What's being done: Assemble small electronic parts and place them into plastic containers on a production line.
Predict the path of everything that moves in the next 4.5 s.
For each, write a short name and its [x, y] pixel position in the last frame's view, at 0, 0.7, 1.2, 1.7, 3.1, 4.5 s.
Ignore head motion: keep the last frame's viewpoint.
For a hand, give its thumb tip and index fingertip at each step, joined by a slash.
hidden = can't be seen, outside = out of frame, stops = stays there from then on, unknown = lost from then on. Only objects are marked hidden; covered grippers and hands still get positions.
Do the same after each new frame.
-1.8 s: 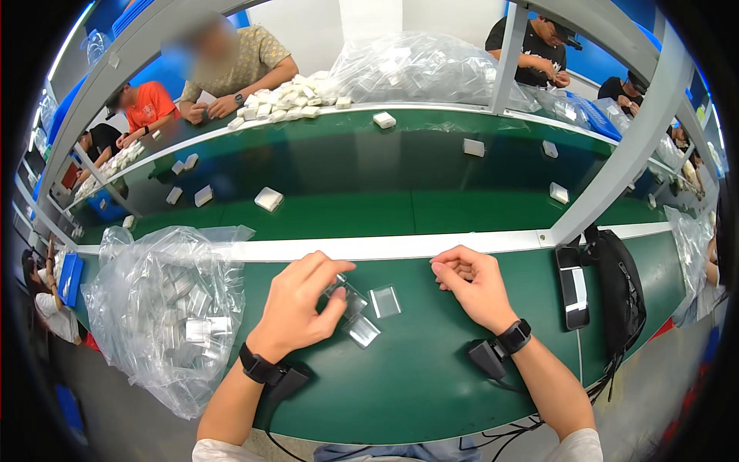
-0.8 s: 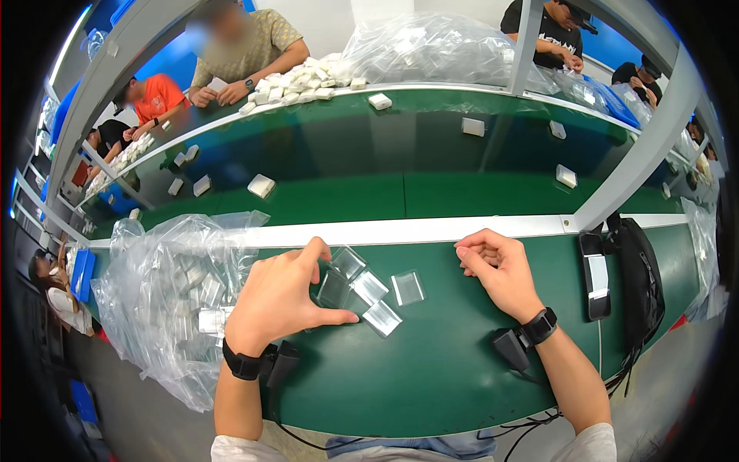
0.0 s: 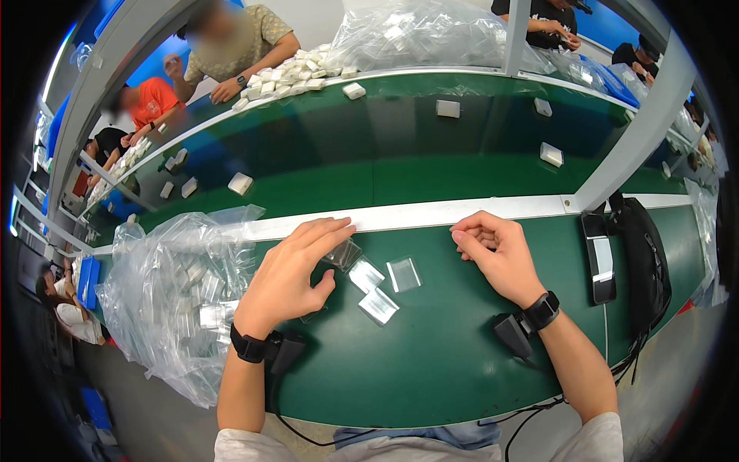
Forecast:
clear plastic sleeve: [366, 276] [366, 276] [368, 278] [361, 281] [373, 256] [381, 254]
clear plastic sleeve: [345, 254] [351, 272] [352, 276] [348, 280] [352, 259] [350, 258]
left hand: [332, 272]/[352, 232] [352, 291]/[364, 246] [356, 299]/[370, 260] [355, 304]/[375, 255] [366, 277]/[375, 233] [343, 305]/[344, 244]

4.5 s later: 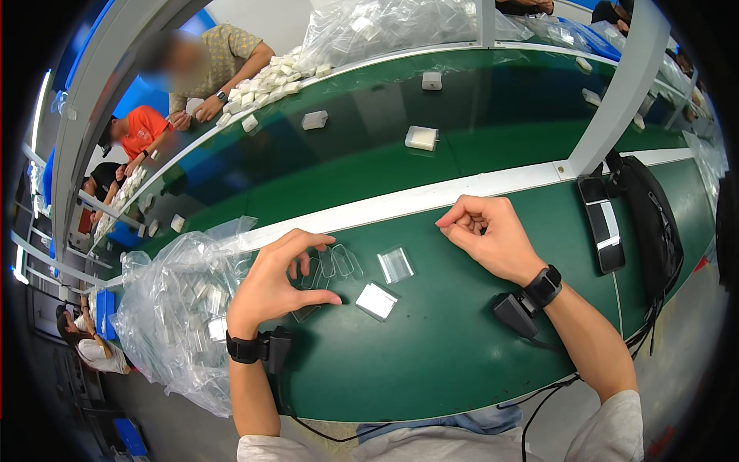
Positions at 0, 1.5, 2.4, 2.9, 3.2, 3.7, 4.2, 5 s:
clear plastic sleeve: [376, 301] [376, 301] [325, 251] [310, 245] [309, 245] [324, 243] [335, 239] [335, 239]
clear plastic sleeve: [306, 311] [306, 311] [306, 311] [306, 311] [306, 311] [306, 311] [316, 301] [312, 218]
clear plastic sleeve: [309, 271] [317, 256] stops
left hand: [338, 303]/[331, 243] [346, 267]/[326, 219] [327, 271]/[325, 232] [311, 262]/[312, 223] [308, 266]/[308, 222] [323, 265]/[315, 227] [328, 323]/[294, 292] [318, 244]/[308, 198]
right hand: [452, 230]/[447, 230] [452, 226]/[444, 227] [449, 229]/[452, 232] [452, 228]/[453, 230] [453, 228]/[455, 229] [457, 225]/[458, 227] [457, 225]/[458, 227] [461, 222]/[463, 224]

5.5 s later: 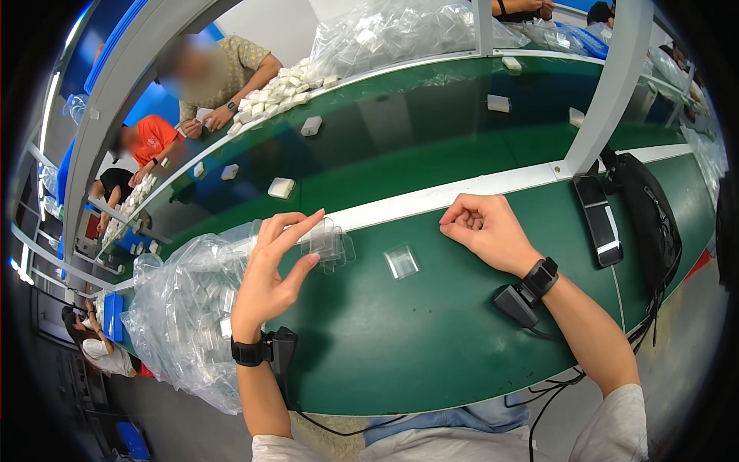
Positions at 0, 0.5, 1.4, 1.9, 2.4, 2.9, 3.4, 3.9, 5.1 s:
clear plastic sleeve: [401, 261] [401, 261] [401, 261] [401, 261] [401, 261] [332, 234] [328, 233] [366, 223] [366, 223]
left hand: [315, 261]/[322, 214] [318, 260]/[326, 215] [332, 262]/[320, 203] [335, 262]/[317, 201] [417, 287]/[419, 248] [346, 258]/[329, 218] [327, 251]/[322, 217] [349, 254]/[322, 193] [365, 260]/[329, 185]

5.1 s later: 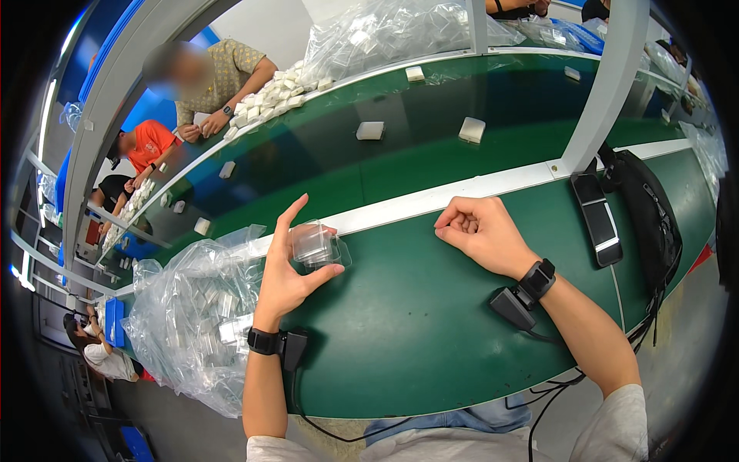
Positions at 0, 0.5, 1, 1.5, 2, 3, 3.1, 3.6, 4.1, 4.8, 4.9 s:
clear plastic sleeve: [309, 241] [309, 241] [309, 241] [309, 241] [309, 241] [309, 241] [309, 241] [309, 241] [309, 241] [338, 238] [335, 237]
left hand: [343, 270]/[306, 196] [335, 278]/[294, 195] [329, 283]/[311, 207] [342, 279]/[323, 208] [350, 277]/[330, 207] [355, 275]/[343, 224] [356, 273]/[343, 227] [359, 269]/[344, 236] [361, 271]/[344, 221] [350, 257]/[337, 217] [348, 255]/[334, 216]
right hand: [446, 231]/[447, 232] [447, 230]/[449, 231] [450, 230]/[451, 232] [448, 229]/[450, 229] [453, 229]/[453, 230] [455, 228]/[455, 229] [456, 229]/[456, 230] [454, 227]/[455, 228] [460, 226]/[460, 227] stops

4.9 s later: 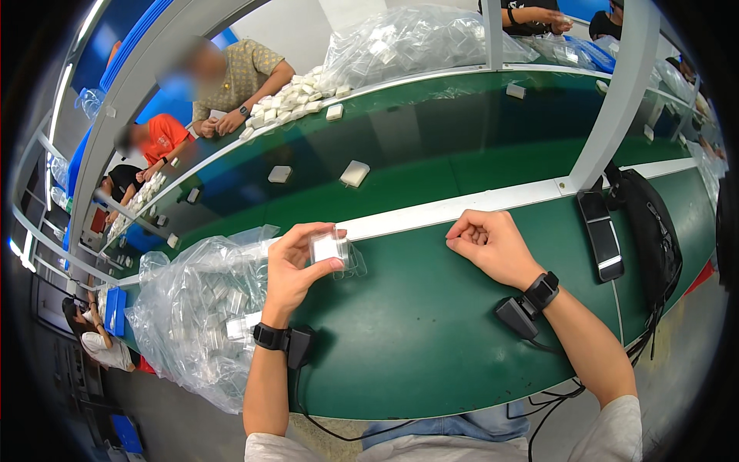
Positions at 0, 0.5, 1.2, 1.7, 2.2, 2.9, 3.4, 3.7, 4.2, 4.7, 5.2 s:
clear plastic sleeve: [326, 247] [288, 236] [424, 298] [424, 294] [417, 286] [423, 281] [421, 276] [422, 273] [420, 277] [424, 283] [424, 283]
left hand: [343, 264]/[333, 225] [312, 246]/[284, 213] [426, 315]/[418, 279] [427, 311]/[419, 270] [420, 304]/[417, 263] [422, 303]/[417, 262] [413, 298]/[414, 260] [410, 293]/[413, 260] [409, 294]/[413, 263] [407, 298]/[415, 267] [397, 299]/[407, 272]
right hand: [457, 241]/[457, 242] [456, 241]/[456, 241] [446, 244]/[446, 241] [446, 246]/[447, 243] [451, 244]/[451, 243] [437, 295]/[434, 268] [437, 288]/[434, 264] [437, 283]/[435, 266] [436, 289]/[435, 268] [437, 292]/[440, 277] [432, 295]/[435, 282]

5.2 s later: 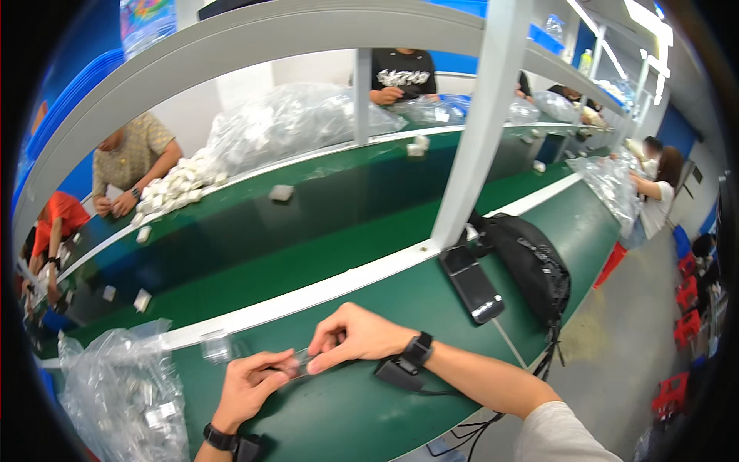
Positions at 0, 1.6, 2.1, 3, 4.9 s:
left hand: [287, 379]/[291, 353] [294, 375]/[295, 358] [296, 376]/[293, 362] [310, 379]/[302, 359] [311, 385]/[300, 364]
right hand: [315, 371]/[317, 358] [316, 365]/[322, 360] [320, 373]/[323, 359] [323, 374]/[320, 356] [332, 376]/[321, 354]

